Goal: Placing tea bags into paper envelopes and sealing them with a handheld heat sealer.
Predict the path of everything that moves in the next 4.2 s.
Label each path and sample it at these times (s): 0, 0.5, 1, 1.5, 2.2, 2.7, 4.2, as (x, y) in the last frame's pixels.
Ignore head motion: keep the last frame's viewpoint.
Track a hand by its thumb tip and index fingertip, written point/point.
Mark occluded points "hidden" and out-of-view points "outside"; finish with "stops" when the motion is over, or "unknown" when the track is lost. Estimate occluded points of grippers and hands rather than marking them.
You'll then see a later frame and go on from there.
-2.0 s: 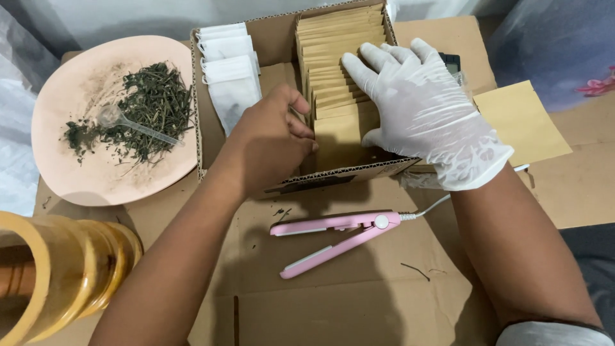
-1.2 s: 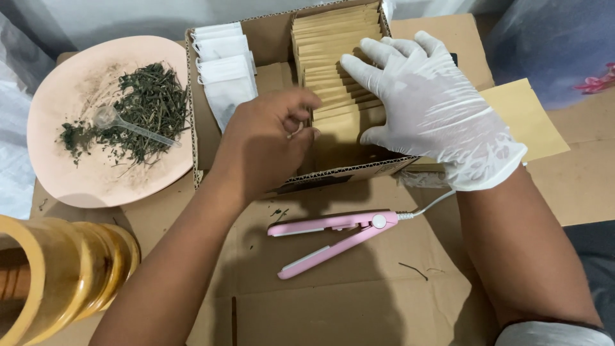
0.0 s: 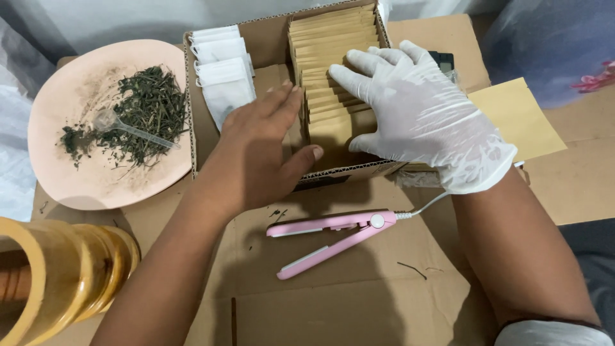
white tea bag: (229, 100) (229, 100) (229, 100) (229, 100) (238, 109) (242, 113) (235, 107)
left hand: (317, 151)/(297, 89) (321, 146)/(297, 92) (217, 156)/(230, 148) (218, 112)/(212, 97) (197, 102)/(207, 86) (210, 94)/(213, 97) (214, 94)/(210, 101)
right hand: (353, 148)/(335, 73) (333, 144)/(321, 80) (314, 116)/(283, 108) (284, 114)/(263, 96) (261, 92)/(257, 91) (250, 111)/(259, 92) (241, 95)/(230, 88)

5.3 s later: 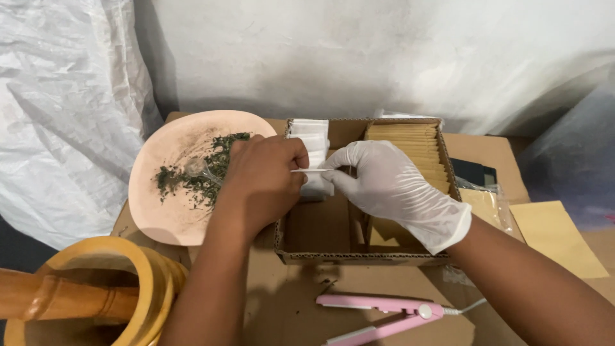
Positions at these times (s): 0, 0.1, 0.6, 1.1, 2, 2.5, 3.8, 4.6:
pink handheld heat sealer: (382, 316) (382, 316) (382, 316) (382, 316) (461, 273) (448, 215) (401, 225) (401, 226)
white tea bag: (313, 183) (315, 187) (371, 245) (363, 239) (365, 240) (368, 245) stops
left hand: (298, 174)/(302, 177) (302, 190)/(307, 171) (362, 261)/(358, 235) (361, 248)/(354, 241) (362, 252)/(344, 252) (365, 254)/(357, 250) (362, 248)/(357, 242) (366, 250)/(367, 233)
right hand: (329, 176)/(323, 176) (332, 182)/(324, 181) (394, 242)/(393, 263) (411, 278)/(414, 282) (460, 305)/(423, 245) (427, 243)/(426, 177) (383, 246)/(388, 199) (387, 235)/(388, 205)

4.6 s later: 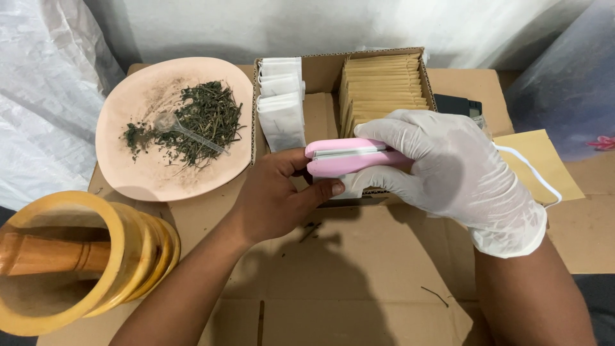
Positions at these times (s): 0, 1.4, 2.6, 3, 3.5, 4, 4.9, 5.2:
pink handheld heat sealer: (377, 158) (355, 150) (351, 159) stops
white tea bag: (341, 181) (331, 187) (330, 193) stops
left hand: (342, 185)/(344, 169) (330, 127)/(307, 150) (323, 128)/(308, 167) (319, 132)/(305, 169) (318, 132)/(301, 169) (321, 135)/(301, 168) (323, 138)/(309, 166) (319, 132)/(311, 165)
right hand: (363, 168)/(363, 137) (357, 156)/(345, 141) (362, 147)/(386, 162) (366, 143)/(385, 158) (362, 144)/(382, 157) stops

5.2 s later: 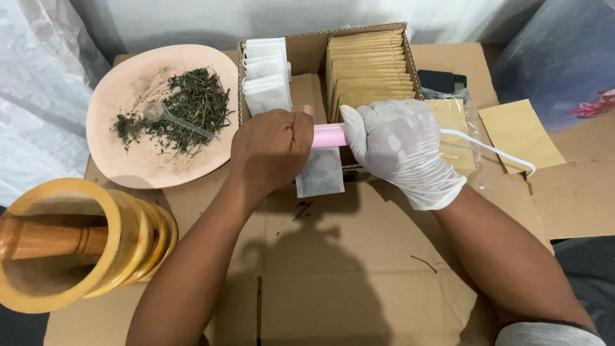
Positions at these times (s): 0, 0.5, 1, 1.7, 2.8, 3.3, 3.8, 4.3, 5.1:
pink handheld heat sealer: (337, 135) (337, 135) (337, 135) (337, 135) (338, 135) (338, 135) (338, 133) (350, 131) (352, 126)
white tea bag: (320, 171) (319, 172) (319, 171) (320, 171) (320, 170) (320, 170) (319, 169) (323, 160) (326, 154)
left hand: (306, 111)/(300, 144) (306, 112)/(298, 146) (303, 113)/(297, 148) (304, 116)/(294, 148) (305, 113)/(297, 144) (304, 113)/(297, 144) (304, 113)/(296, 143) (311, 99)/(293, 141) (318, 117)/(298, 130)
right hand: (345, 120)/(370, 134) (345, 118)/(369, 132) (347, 118)/(370, 134) (346, 119)/(371, 134) (347, 120)/(370, 134) (347, 119)/(370, 134) (347, 119)/(371, 133) (365, 114)/(378, 132) (371, 121)/(376, 117)

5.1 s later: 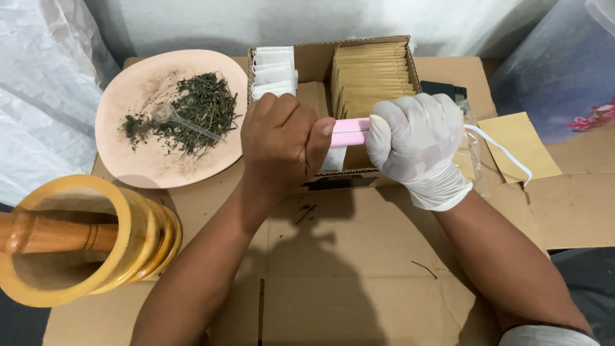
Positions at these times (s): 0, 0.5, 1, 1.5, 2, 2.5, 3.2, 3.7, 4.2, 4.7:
pink handheld heat sealer: (357, 132) (365, 132) (350, 135) (350, 136) (351, 134) (350, 136) (350, 136) (350, 135) (356, 129) (385, 127)
white tea bag: (332, 158) (331, 157) (330, 156) (329, 160) (329, 159) (329, 159) (329, 159) (329, 159) (323, 152) (319, 144)
left hand: (327, 122)/(306, 134) (334, 123)/(314, 131) (319, 115)/(304, 139) (320, 117)/(304, 147) (320, 113)/(303, 143) (319, 115)/(303, 143) (318, 114)/(304, 145) (320, 117)/(303, 141) (329, 156)/(319, 76) (318, 138)/(314, 85)
right hand: (376, 127)/(380, 123) (384, 128)/(382, 112) (369, 119)/(380, 135) (366, 120)/(379, 136) (367, 118)/(378, 135) (367, 118)/(378, 135) (365, 119)/(379, 138) (364, 119)/(378, 135) (369, 110)/(380, 131) (369, 149)/(385, 109)

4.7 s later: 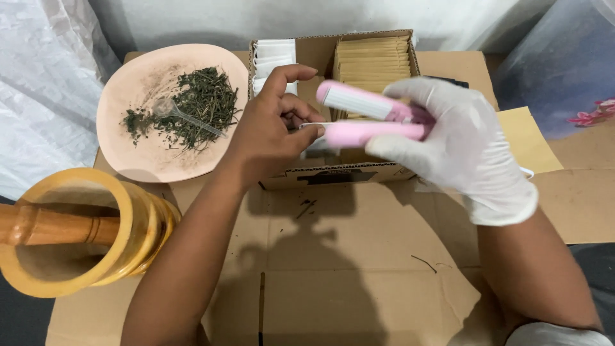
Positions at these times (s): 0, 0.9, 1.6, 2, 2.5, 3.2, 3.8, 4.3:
pink handheld heat sealer: (384, 119) (371, 229) (395, 235) stops
white tea bag: (319, 137) (324, 145) (326, 145) (325, 147) (331, 150) (338, 149) stops
left hand: (317, 131)/(314, 78) (318, 136)/(321, 106) (316, 138)/(321, 110) (317, 140)/(319, 112) (321, 147)/(320, 137) (326, 156)/(334, 158) (333, 166)/(334, 160) (332, 173)/(330, 164)
right hand: (369, 142)/(385, 101) (367, 249)/(381, 221) (368, 238)/(370, 200) (351, 154)/(345, 129) (343, 145)/(343, 119) (363, 135)/(361, 110) (405, 145)/(396, 138) (431, 133)/(423, 132)

